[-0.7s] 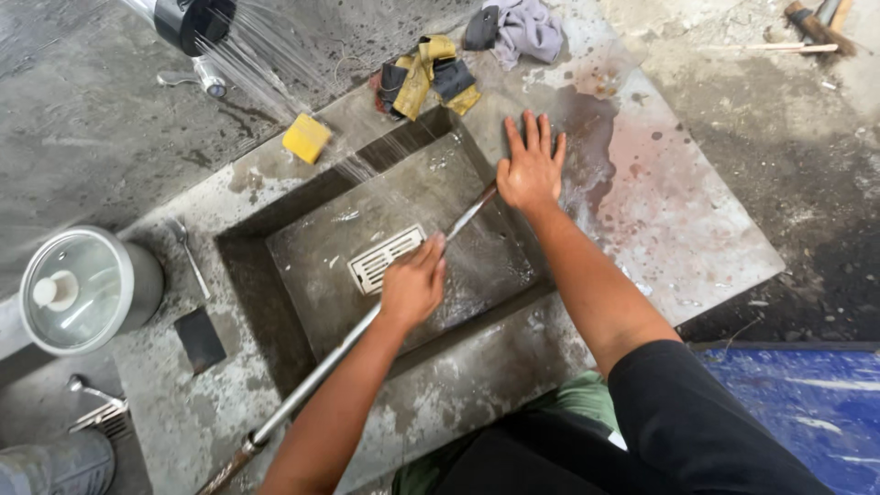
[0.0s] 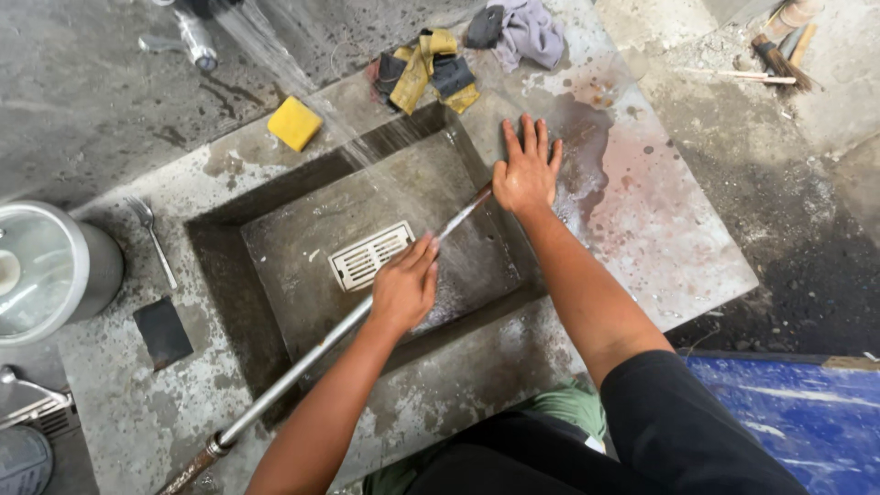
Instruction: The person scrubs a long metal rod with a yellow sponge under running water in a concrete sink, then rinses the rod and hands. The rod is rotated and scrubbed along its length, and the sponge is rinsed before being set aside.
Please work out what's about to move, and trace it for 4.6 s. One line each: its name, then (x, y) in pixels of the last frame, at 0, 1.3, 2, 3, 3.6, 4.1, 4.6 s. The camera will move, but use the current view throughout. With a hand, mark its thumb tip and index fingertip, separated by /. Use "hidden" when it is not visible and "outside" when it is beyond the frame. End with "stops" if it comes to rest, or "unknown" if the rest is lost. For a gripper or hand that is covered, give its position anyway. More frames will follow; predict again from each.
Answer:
left hand: (433, 267)/(435, 244) (445, 250)/(448, 225) (460, 234)/(462, 212) (435, 258)/(439, 233) (414, 270)/(419, 244) (415, 271)/(420, 248) (393, 295)/(385, 273)
right hand: (502, 164)/(508, 120) (502, 165)/(508, 120) (501, 166)/(508, 121) (500, 163)/(507, 117) (500, 163)/(507, 119) (501, 163)/(508, 119) (456, 121)/(461, 89)

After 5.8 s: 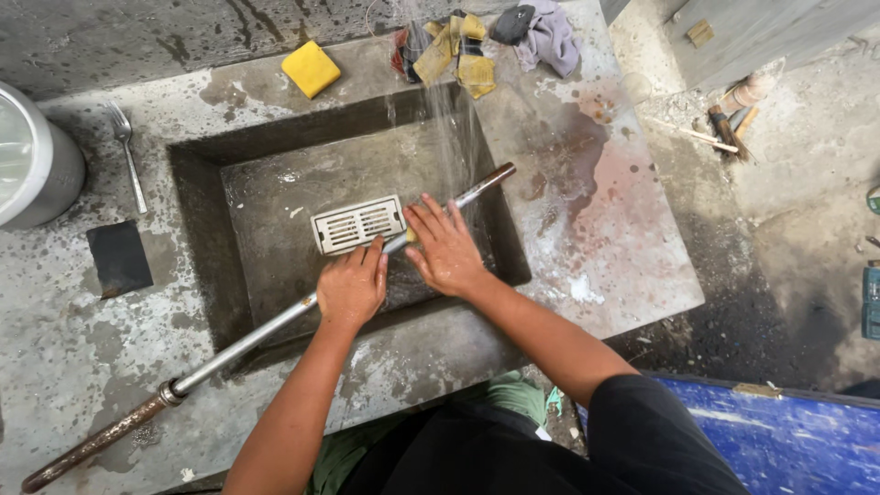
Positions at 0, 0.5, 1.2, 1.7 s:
small yellow abrasive scrubbing piece: (411, 235) (435, 218) (473, 191) (427, 217)
right hand: (411, 246)/(414, 205) (419, 249)/(429, 194) (476, 207)/(473, 180) (443, 229)/(429, 214)

